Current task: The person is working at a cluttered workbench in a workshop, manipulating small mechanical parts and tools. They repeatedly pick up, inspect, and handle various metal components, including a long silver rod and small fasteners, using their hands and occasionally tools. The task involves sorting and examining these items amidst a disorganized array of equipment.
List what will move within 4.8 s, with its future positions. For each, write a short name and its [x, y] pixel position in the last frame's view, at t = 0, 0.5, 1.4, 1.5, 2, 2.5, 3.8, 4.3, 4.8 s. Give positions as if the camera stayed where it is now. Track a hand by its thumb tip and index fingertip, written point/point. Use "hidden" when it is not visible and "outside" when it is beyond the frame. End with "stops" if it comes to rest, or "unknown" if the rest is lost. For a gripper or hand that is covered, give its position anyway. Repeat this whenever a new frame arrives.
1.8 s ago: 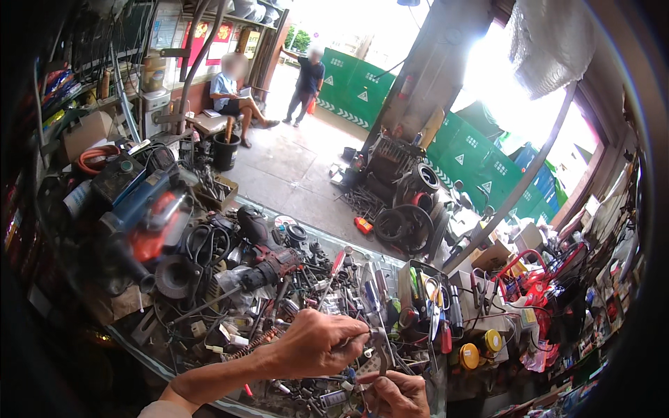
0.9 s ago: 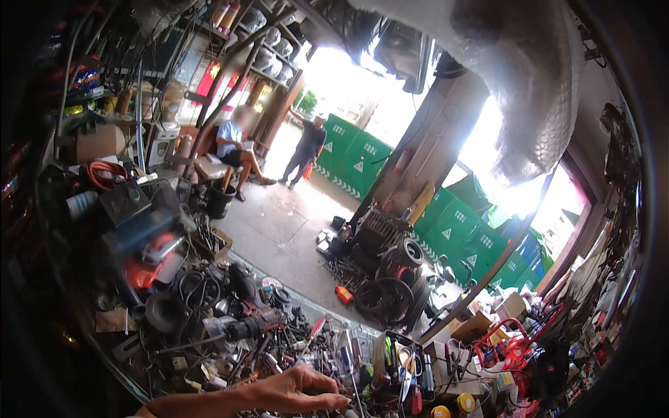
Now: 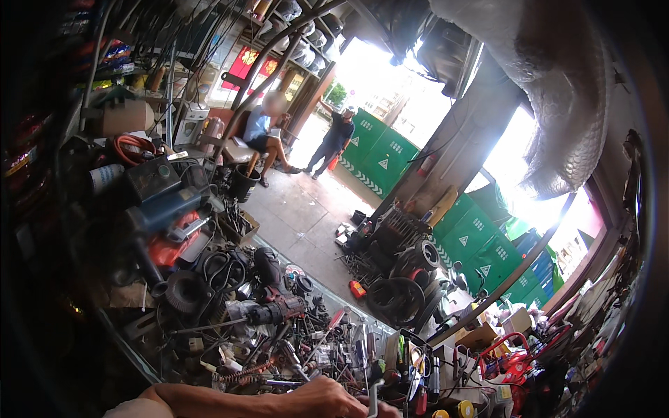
silver offset ring wrench: [373, 400] [416, 386] [403, 409] [409, 411] [386, 404] outside [386, 412] outside [399, 416]
metal bolt with nut: [366, 398] [360, 408] [358, 387] [357, 385] [356, 374] outside [373, 394] [366, 385] [360, 378]
left hand: outside [357, 410]/[343, 405] outside outside [352, 383]/[347, 379] [352, 417]/outside [363, 389]/[369, 395] outside outside
right hand: [376, 404]/[367, 401] [417, 380]/[410, 380] [409, 403]/[394, 401] [408, 403]/[397, 405] outside/[399, 408] [407, 417]/[394, 409] outside/[395, 416] outside/[375, 410] [393, 414]/[388, 410]

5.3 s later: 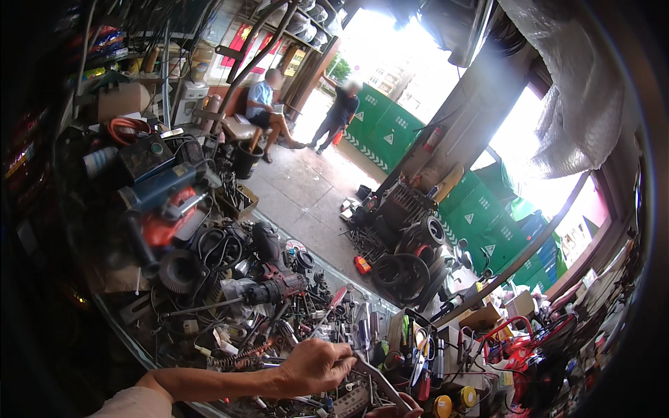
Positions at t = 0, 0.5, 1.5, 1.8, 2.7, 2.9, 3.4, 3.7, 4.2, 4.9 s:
silver offset ring wrench: [387, 387] [390, 385] [382, 402] [437, 406] [385, 401] [362, 417] [395, 395] [398, 384] hidden hidden
metal bolt with nut: [354, 356] [370, 362] [350, 376] [352, 375] [361, 372] [340, 411] [366, 387] [376, 367] [375, 377] [375, 392]
left hand: [353, 362]/[350, 360] [358, 359]/[368, 362] [346, 377]/[335, 377] outside [357, 375]/[353, 376] [337, 409]/[328, 405] [363, 379]/[352, 387] [367, 359]/[358, 369] [348, 389]/[339, 387] [370, 386]/[365, 393]
right hand: [409, 411]/[396, 401] [410, 409]/[397, 389] [401, 414]/[407, 405] [429, 407]/[425, 401] outside/[411, 411] outside/[412, 417] outside/[417, 407] outside outside outside/[416, 407]

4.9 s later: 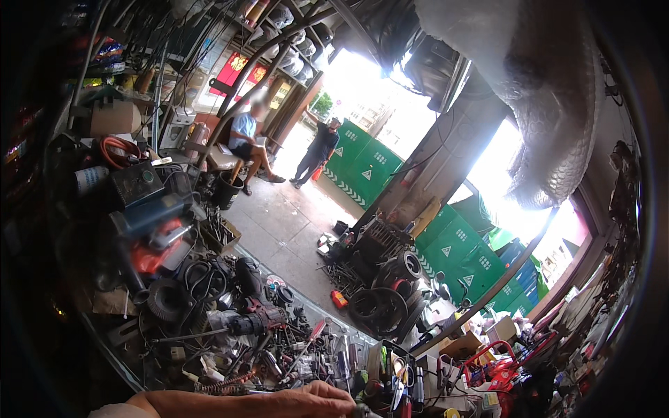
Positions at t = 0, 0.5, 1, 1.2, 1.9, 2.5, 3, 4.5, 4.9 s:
silver offset ring wrench: hidden [355, 410] [368, 409] [374, 408] [364, 412] outside outside [362, 406] [371, 405]
metal bolt with nut: [360, 411] [342, 401] [349, 402] [352, 403] [337, 381] [346, 389] [354, 395] [346, 390] [360, 391]
left hand: [354, 405]/[350, 412] [342, 396]/[338, 403] outside [343, 398]/[341, 408] [339, 383]/[339, 389] outside [345, 388]/[341, 399] [340, 391]/[338, 386] [350, 391]/[354, 387]
right hand: outside outside outside outside/[400, 414] outside outside outside outside outside

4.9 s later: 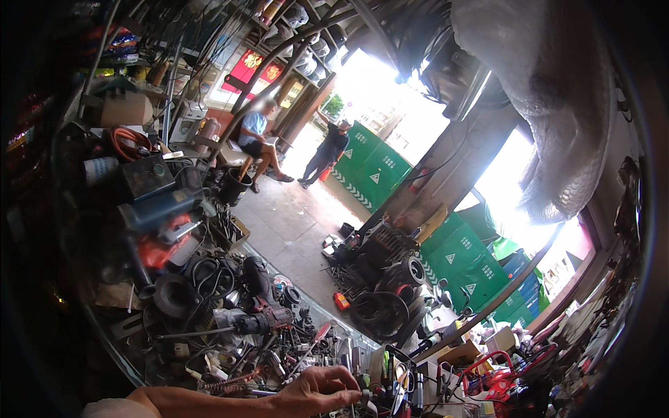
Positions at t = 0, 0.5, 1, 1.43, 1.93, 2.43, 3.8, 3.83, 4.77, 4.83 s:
silver offset ring wrench: [372, 409] [373, 415] outside [426, 403] [376, 294] [324, 412] [332, 411] [331, 409] [354, 404] [352, 405]
metal bolt with nut: [364, 395] [360, 400] outside [352, 370] [346, 349] [357, 364] [354, 376] [354, 375] [355, 381] [354, 383]
left hand: [355, 396]/[358, 391] [353, 397]/[356, 391] [359, 415]/[363, 410] [343, 376]/[344, 369] [335, 354]/[339, 341] [345, 366]/[355, 358] [349, 376]/[347, 382] [348, 374]/[347, 385] [351, 386]/[348, 384] [349, 385]/[347, 391]
right hand: outside [382, 411]/[368, 416] outside [440, 394]/[429, 399] [370, 311]/[364, 321] [332, 389]/[326, 395] [338, 397]/[332, 400] [339, 396]/[333, 399] [348, 404]/[341, 405] [347, 403]/[340, 405]

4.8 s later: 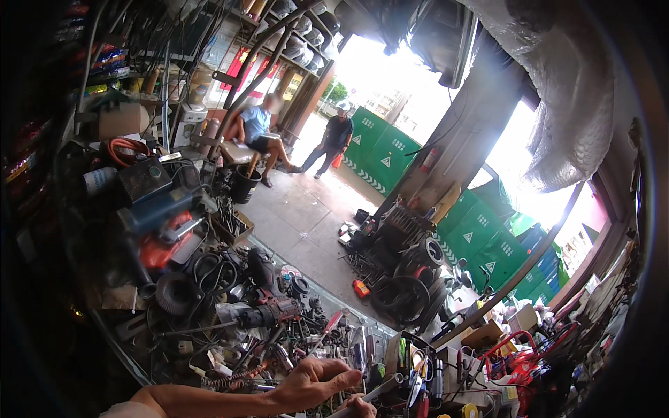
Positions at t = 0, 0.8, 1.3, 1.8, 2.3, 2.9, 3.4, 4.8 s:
silver offset ring wrench: [366, 398] [361, 401] [358, 403] [370, 395] [369, 395] [358, 399] [355, 394] [350, 401]
metal bolt with nut: [362, 375] [368, 384] [368, 387] hidden hidden [359, 394] [269, 407] [351, 408]
left hand: [355, 378]/[355, 384] [364, 386]/[363, 387] [361, 388]/[362, 388] [361, 396]/[363, 397] [361, 396]/[362, 402] [357, 400]/[359, 390] outside [343, 417]/[363, 403]
right hand: [361, 396]/[353, 398] [362, 396]/[352, 397] [361, 396]/[352, 399] [360, 398]/[348, 400] [358, 398]/[346, 401] [359, 398]/[346, 405] [342, 395]/[333, 398] [346, 396]/[343, 394]

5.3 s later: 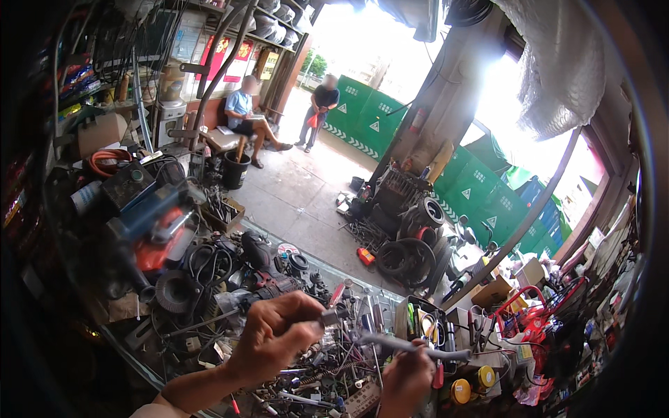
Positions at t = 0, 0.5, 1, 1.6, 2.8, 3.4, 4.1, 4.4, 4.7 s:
silver offset ring wrench: [412, 348] [418, 337] [407, 334] [395, 333] [378, 348] [404, 338] [381, 350] [395, 338] [385, 334]
metal bolt with nut: [330, 318] [356, 311] [357, 314] [366, 336] [354, 351] [334, 313] [338, 385] [327, 325] [323, 287]
left hand: [319, 326]/[325, 322] [342, 316]/[355, 323] [347, 322]/[357, 322] [356, 344]/[367, 336] [343, 350]/[354, 350] [332, 317]/[325, 319] [331, 386]/[330, 383] [329, 330]/[318, 331] [312, 291]/[324, 298]
right hand: [424, 349]/[410, 353] [439, 348]/[430, 332] [427, 343]/[416, 328] [417, 331]/[400, 323] [407, 323]/[394, 332] [419, 336]/[392, 340] [395, 327]/[382, 336] [412, 330]/[395, 335] [414, 349]/[372, 344]

